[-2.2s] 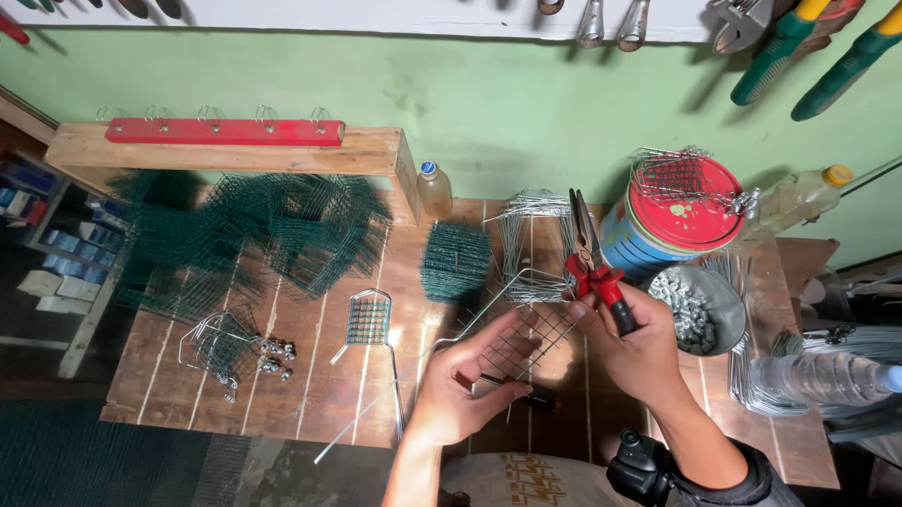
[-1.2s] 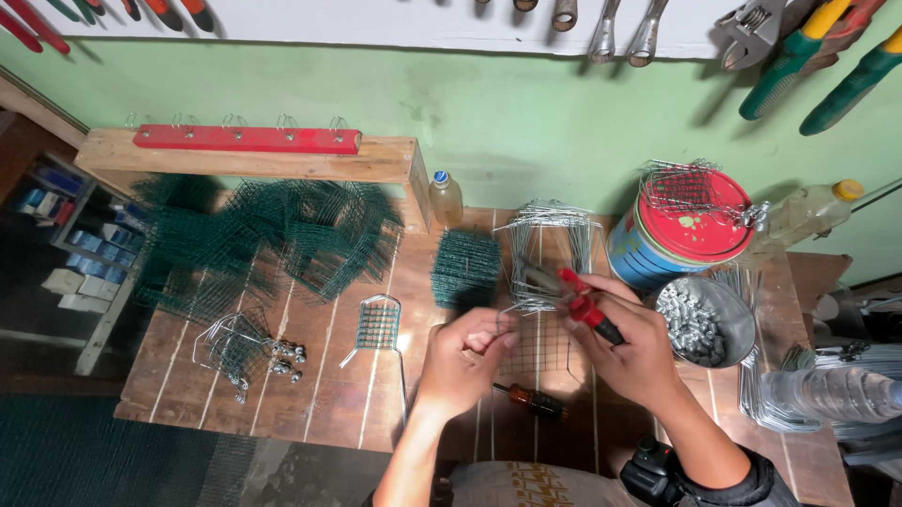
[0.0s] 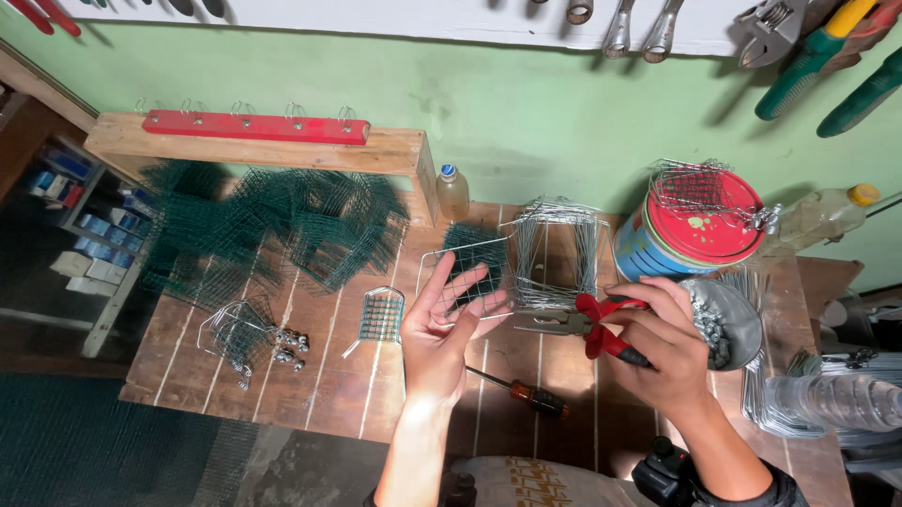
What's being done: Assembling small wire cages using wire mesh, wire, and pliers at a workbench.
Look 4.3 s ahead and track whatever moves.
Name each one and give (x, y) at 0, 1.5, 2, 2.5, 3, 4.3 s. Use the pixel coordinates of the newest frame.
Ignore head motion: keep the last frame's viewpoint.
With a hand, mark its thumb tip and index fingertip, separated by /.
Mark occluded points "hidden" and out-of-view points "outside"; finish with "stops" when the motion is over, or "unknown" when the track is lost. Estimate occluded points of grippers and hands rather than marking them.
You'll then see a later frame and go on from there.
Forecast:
red-handled needle-nose pliers: (589, 325) (698, 321) (534, 333) (530, 338) (523, 338) (517, 329)
wire mesh square with bent wire frame: (468, 286) (397, 296) (392, 304) (400, 316) (397, 319) (418, 294)
left hand: (477, 307)/(450, 254) (433, 305)/(354, 260) (430, 317)/(341, 284) (436, 326)/(354, 294) (434, 329)/(362, 298) (428, 337)/(392, 254)
right hand: (604, 333)/(612, 330) (708, 343)/(694, 304) (538, 361)/(539, 349) (540, 368)/(538, 364) (534, 369)/(540, 363) (515, 354)/(533, 342)

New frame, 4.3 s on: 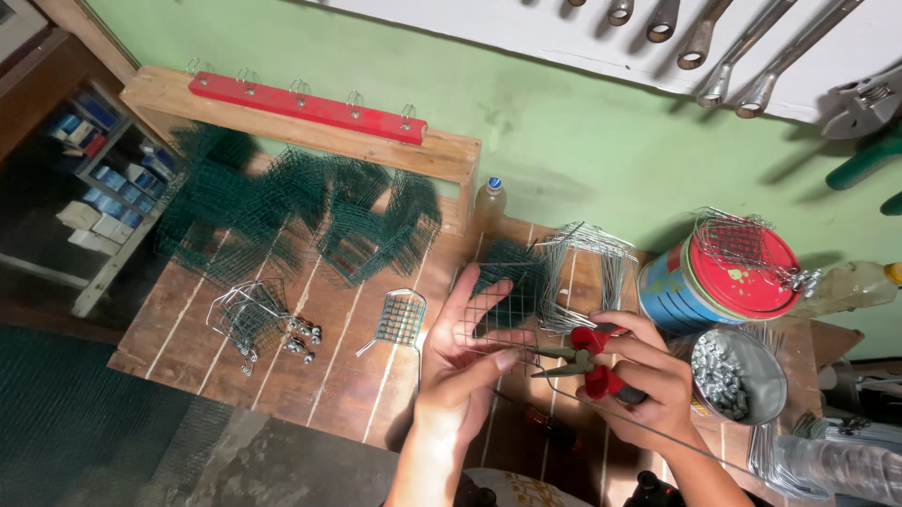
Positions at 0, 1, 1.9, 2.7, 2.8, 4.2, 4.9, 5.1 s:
red-handled needle-nose pliers: (586, 362) (597, 381) (596, 378) (594, 376) (593, 375) (588, 388) (602, 381) (607, 384)
wire mesh square with bent wire frame: (499, 313) (502, 314) (487, 325) (473, 355) (473, 357) (478, 366) (486, 335) (503, 335)
left hand: (507, 360)/(473, 268) (514, 366)/(473, 268) (509, 357)/(433, 293) (506, 368)/(417, 344) (505, 367)/(428, 342) (509, 372)/(425, 357) (515, 364)/(448, 288) (527, 374)/(480, 288)
right hand: (580, 387)/(605, 378) (584, 399)/(610, 393) (588, 392)/(604, 391) (586, 397)/(602, 394) (586, 398)/(601, 394) (586, 416)/(601, 411) (595, 405)/(612, 396) (601, 404)/(625, 403)

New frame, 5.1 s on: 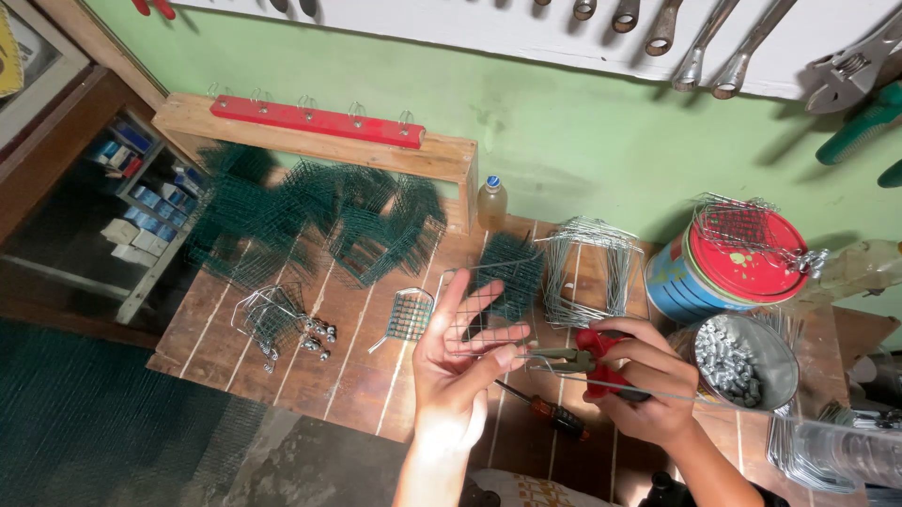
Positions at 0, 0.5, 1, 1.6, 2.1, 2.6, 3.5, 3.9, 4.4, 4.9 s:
red-handled needle-nose pliers: (591, 362) (597, 369) (599, 355) (606, 357) (605, 360) (610, 359) (589, 357) (572, 355) (567, 354) (587, 343)
wire mesh square with bent wire frame: (483, 315) (506, 326) (488, 316) (494, 320) (495, 322) (498, 323) (470, 326) (472, 327) (472, 322) (480, 311)
left hand: (506, 352)/(461, 273) (516, 367)/(503, 281) (506, 346)/(465, 275) (513, 353)/(478, 280) (514, 356)/(479, 283) (515, 359)/(483, 286) (498, 348)/(433, 294) (500, 346)/(437, 299) (501, 342)/(435, 297) (496, 334)/(455, 274)
right hand: (585, 382)/(607, 379) (585, 385)/(618, 379) (591, 376)/(609, 371) (604, 363)/(628, 361) (592, 367)/(616, 347) (601, 379)/(636, 360) (596, 387)/(591, 366) (584, 382)/(574, 389) (577, 379)/(566, 383) (587, 367)/(593, 365)

